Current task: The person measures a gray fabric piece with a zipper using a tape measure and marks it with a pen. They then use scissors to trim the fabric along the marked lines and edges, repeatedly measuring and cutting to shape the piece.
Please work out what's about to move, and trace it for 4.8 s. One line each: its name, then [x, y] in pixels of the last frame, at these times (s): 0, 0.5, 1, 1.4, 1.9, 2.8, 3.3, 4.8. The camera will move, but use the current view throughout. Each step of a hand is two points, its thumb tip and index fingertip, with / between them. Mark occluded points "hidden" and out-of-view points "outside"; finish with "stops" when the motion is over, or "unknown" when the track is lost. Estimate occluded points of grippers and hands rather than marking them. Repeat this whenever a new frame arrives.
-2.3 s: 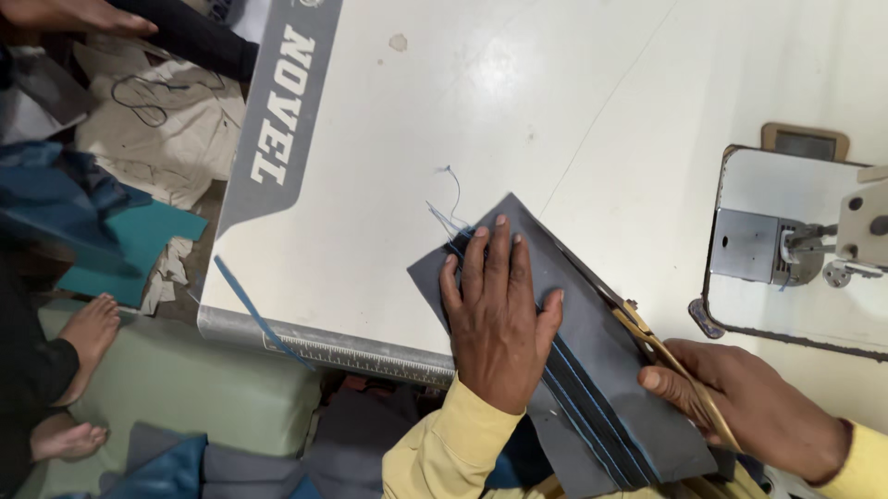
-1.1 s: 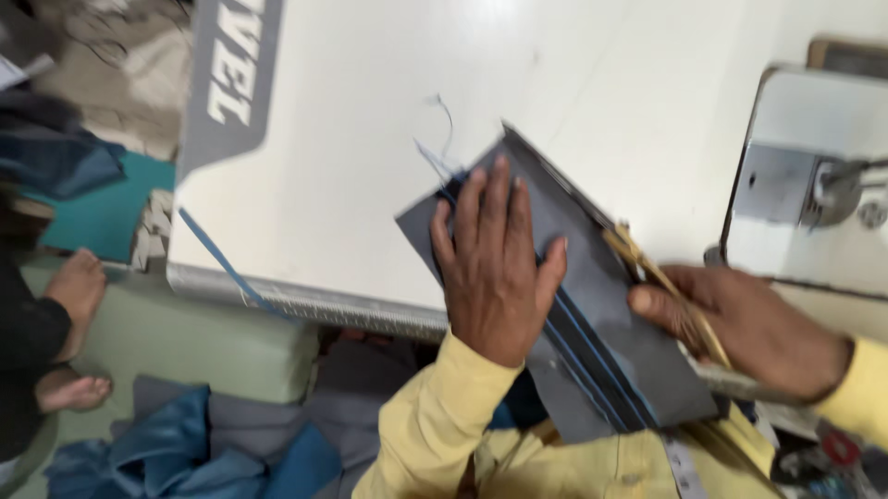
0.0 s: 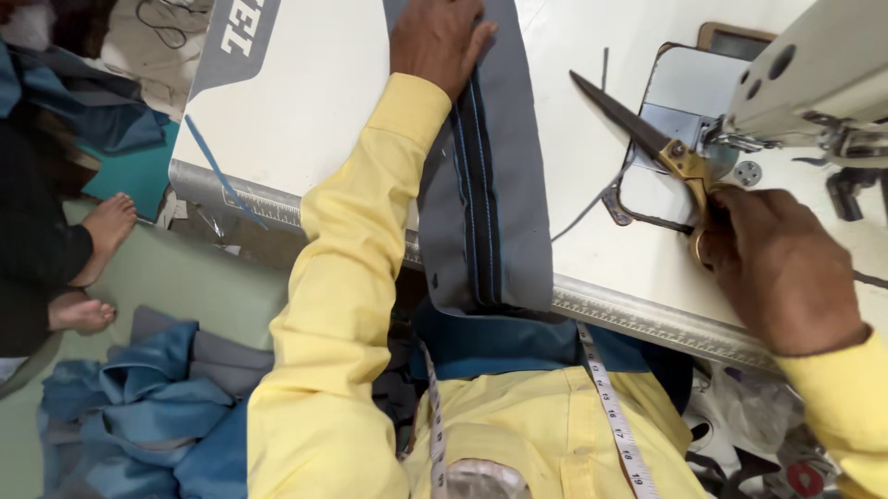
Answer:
gray fabric piece with zipper: [479, 146] [465, 132] [465, 132] [465, 132] [465, 132] [483, 113] [487, 126] [475, 119]
orange and white tape measure: [610, 409] [616, 438] [624, 390] [638, 278] [563, 203] [591, 104] [592, 104] [604, 89]
left hand: [488, 28]/[472, 12] [519, 176]/[523, 150] [608, 392]/[623, 385] [460, 280]/[468, 279] [495, 125]/[496, 127] [463, 23]/outside outside [504, 54]/outside
right hand: [706, 235]/[718, 195] [564, 398]/[560, 380] [654, 391]/[635, 378] [783, 294]/[763, 273] [541, 143]/[531, 142] [512, 5]/outside outside outside

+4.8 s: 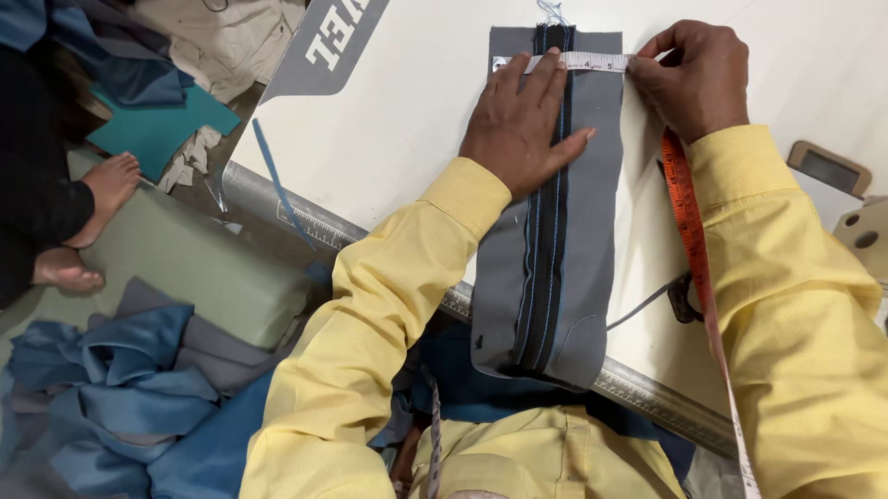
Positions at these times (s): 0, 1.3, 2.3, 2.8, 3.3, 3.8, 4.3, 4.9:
gray fabric piece with zipper: [548, 198] [560, 202] [586, 203] [583, 221] [588, 237] [605, 264] [608, 386] [625, 355]
orange and white tape measure: [680, 187] [689, 201] [690, 327] [601, 315] [620, 277] [636, 290] [653, 439] [687, 359]
black pen: outside outside outside outside outside outside [659, 286] [692, 188]
left hand: [586, 132]/[557, 61] [593, 129]/[561, 54] [558, 93]/[558, 89] [552, 112]/[559, 115] [555, 110]/[578, 107] [571, 139]/[603, 140] [580, 268]/[599, 253] [598, 229]/[601, 198]
right hand: [641, 64]/[647, 63] [640, 57]/[657, 58] [640, 207]/[646, 187] outside outside outside [607, 311]/[628, 279] [643, 202]/[655, 194]

